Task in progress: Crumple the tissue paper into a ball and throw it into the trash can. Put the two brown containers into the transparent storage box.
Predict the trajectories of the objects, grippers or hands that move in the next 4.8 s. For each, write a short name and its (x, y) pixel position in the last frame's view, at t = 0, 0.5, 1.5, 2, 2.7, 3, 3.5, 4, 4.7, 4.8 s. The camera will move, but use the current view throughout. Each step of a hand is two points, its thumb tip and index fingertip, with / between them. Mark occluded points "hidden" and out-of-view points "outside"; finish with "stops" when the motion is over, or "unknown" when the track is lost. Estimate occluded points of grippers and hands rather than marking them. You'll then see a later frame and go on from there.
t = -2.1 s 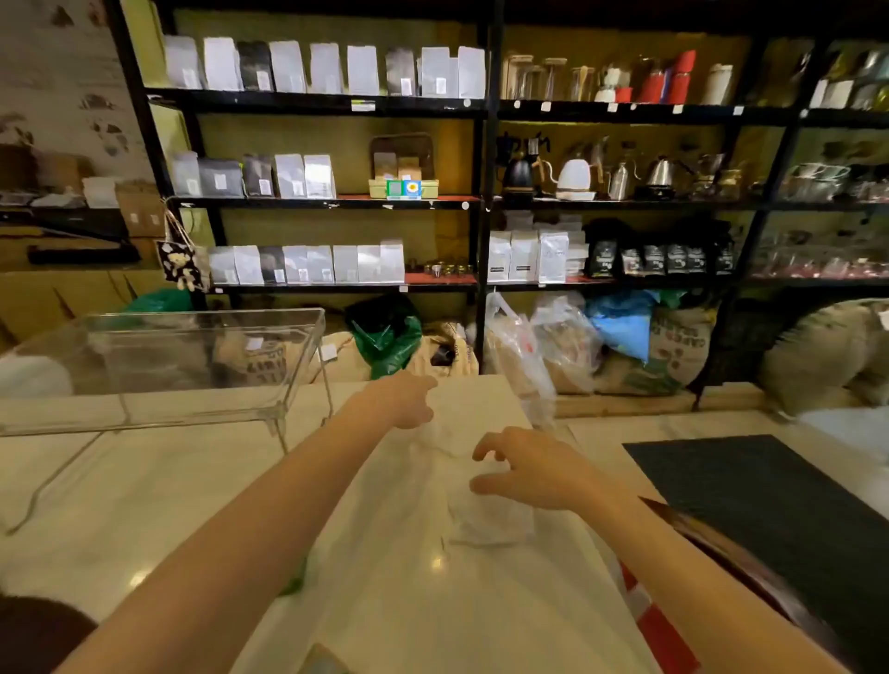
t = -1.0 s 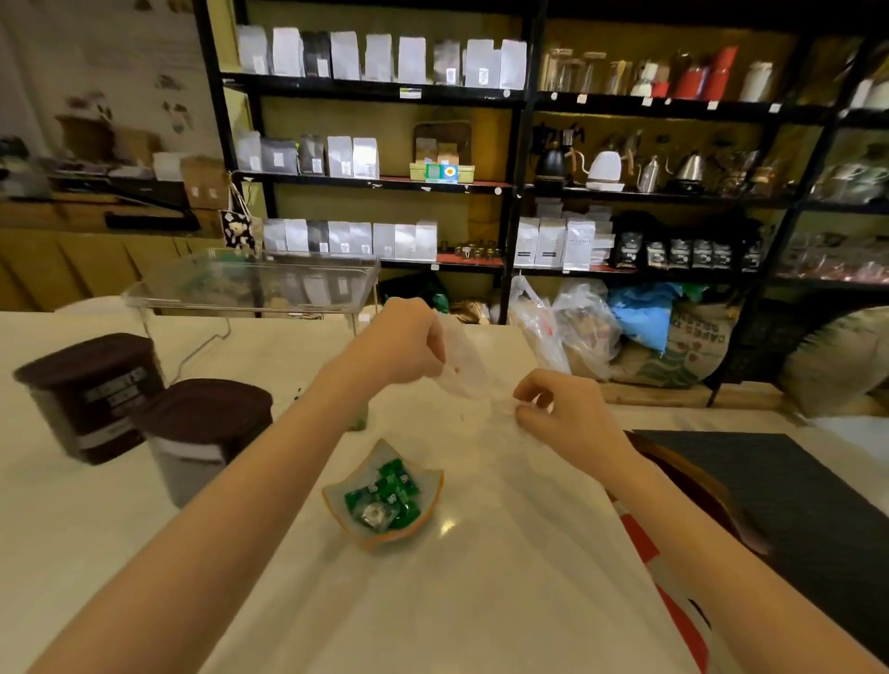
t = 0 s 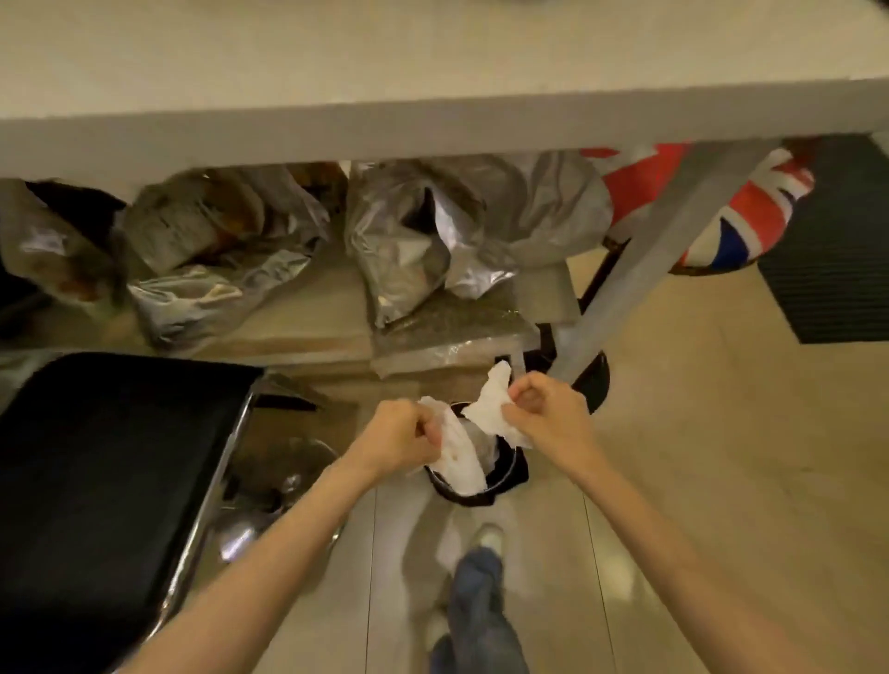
white tissue: (493, 406) (489, 461) (480, 440) hidden hidden hidden hidden hidden hidden hidden
left hand: (432, 445)/(439, 443) (446, 466)/(450, 467) (466, 431)/(466, 414) (411, 219)/(401, 213) outside outside outside outside outside outside
right hand: (503, 407)/(504, 401) (496, 459)/(495, 457) (492, 425)/(488, 413) (490, 274)/(486, 260) outside outside outside outside outside outside

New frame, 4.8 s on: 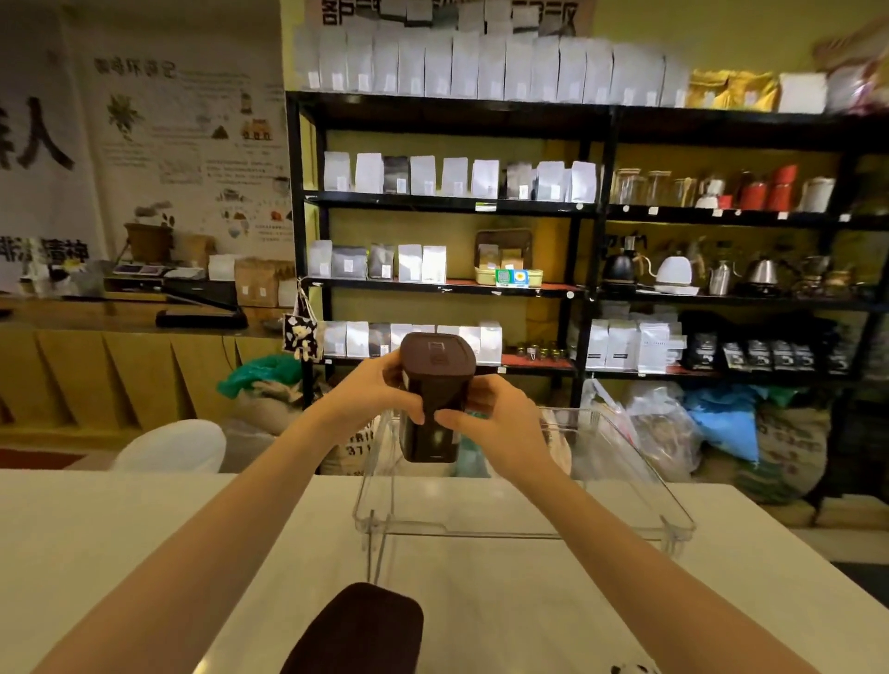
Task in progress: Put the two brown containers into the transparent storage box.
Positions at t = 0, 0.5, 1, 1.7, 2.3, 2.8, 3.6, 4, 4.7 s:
brown cocoa container: (435, 396) (412, 401) stops
brown cocoa container: (360, 635) (360, 635) (360, 635) (360, 635) (360, 635) outside (431, 441) (479, 422) (482, 409)
left hand: (424, 422)/(446, 370) (395, 414)/(415, 365) (400, 412)/(414, 361) (356, 433)/(373, 418) outside/(321, 673) outside (443, 460)/(422, 401) (495, 428)/(475, 395) (484, 400)/(470, 373)
right hand: (439, 412)/(458, 382) (417, 407)/(432, 385) (419, 417)/(434, 379) (426, 474)/(420, 454) outside/(394, 660) outside/(388, 667) (458, 488)/(467, 413) (495, 458)/(485, 415) (483, 436)/(493, 393)

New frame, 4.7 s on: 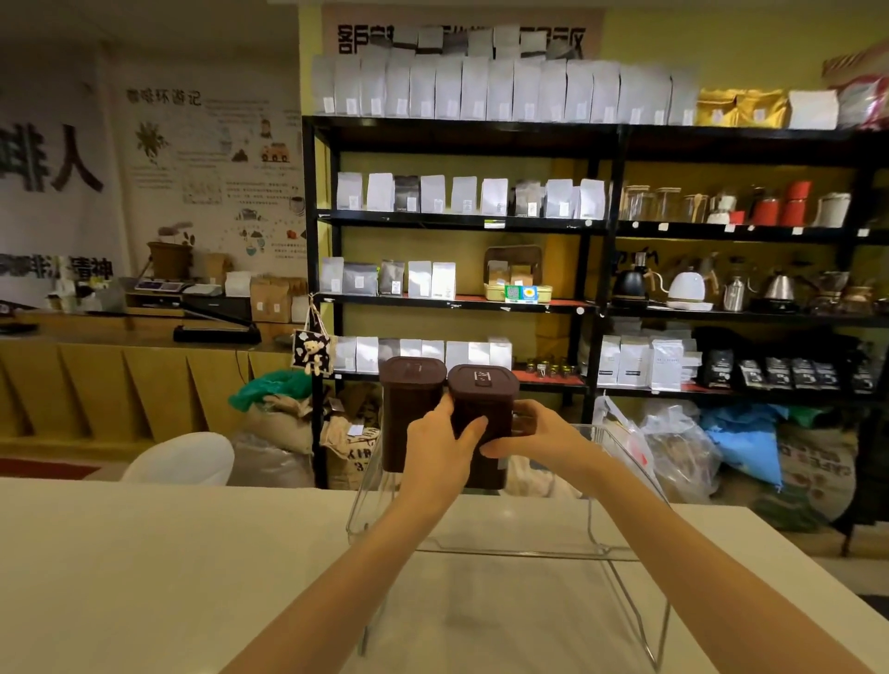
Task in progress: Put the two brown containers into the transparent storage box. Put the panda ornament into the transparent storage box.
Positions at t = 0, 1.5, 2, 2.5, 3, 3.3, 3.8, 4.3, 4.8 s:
panda ornament on green base: outside outside outside outside outside (675, 592) (590, 431) (574, 434) (578, 436)
left hand: (482, 413)/(468, 385) (498, 427)/(487, 425) outside/(686, 661) outside/(652, 668) outside (696, 620)/(685, 550) (586, 436)/(583, 394) (564, 434)/(564, 409) (559, 431)/(558, 407)
right hand: (481, 449)/(494, 407) (555, 467)/(546, 458) outside outside outside (722, 593)/(724, 608) (623, 432)/(620, 427) (597, 434)/(596, 436) (601, 432)/(593, 434)

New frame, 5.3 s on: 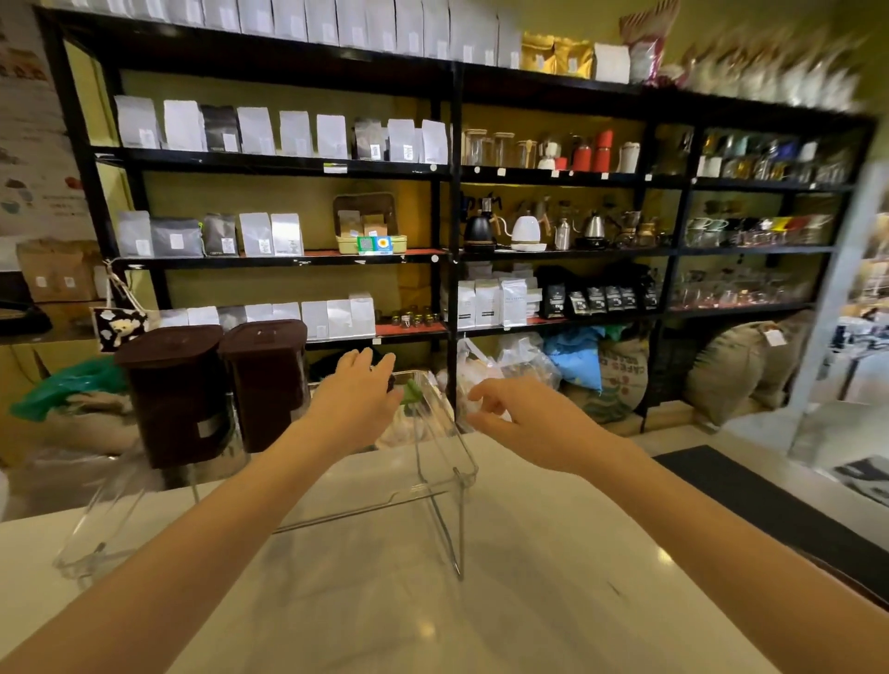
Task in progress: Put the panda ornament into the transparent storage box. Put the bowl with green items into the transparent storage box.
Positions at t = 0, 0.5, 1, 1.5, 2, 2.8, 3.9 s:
bowl with green candies: outside outside outside outside (571, 594) (403, 403) (399, 404)
left hand: (400, 382)/(389, 346) (629, 609)/(588, 481) outside outside outside/(563, 561) (413, 441)/(396, 396) (411, 430)/(396, 401)
right hand: (467, 408)/(464, 392) (697, 657)/(665, 565) outside outside (632, 594)/(600, 548) (439, 378)/(424, 382) (425, 378)/(420, 385)

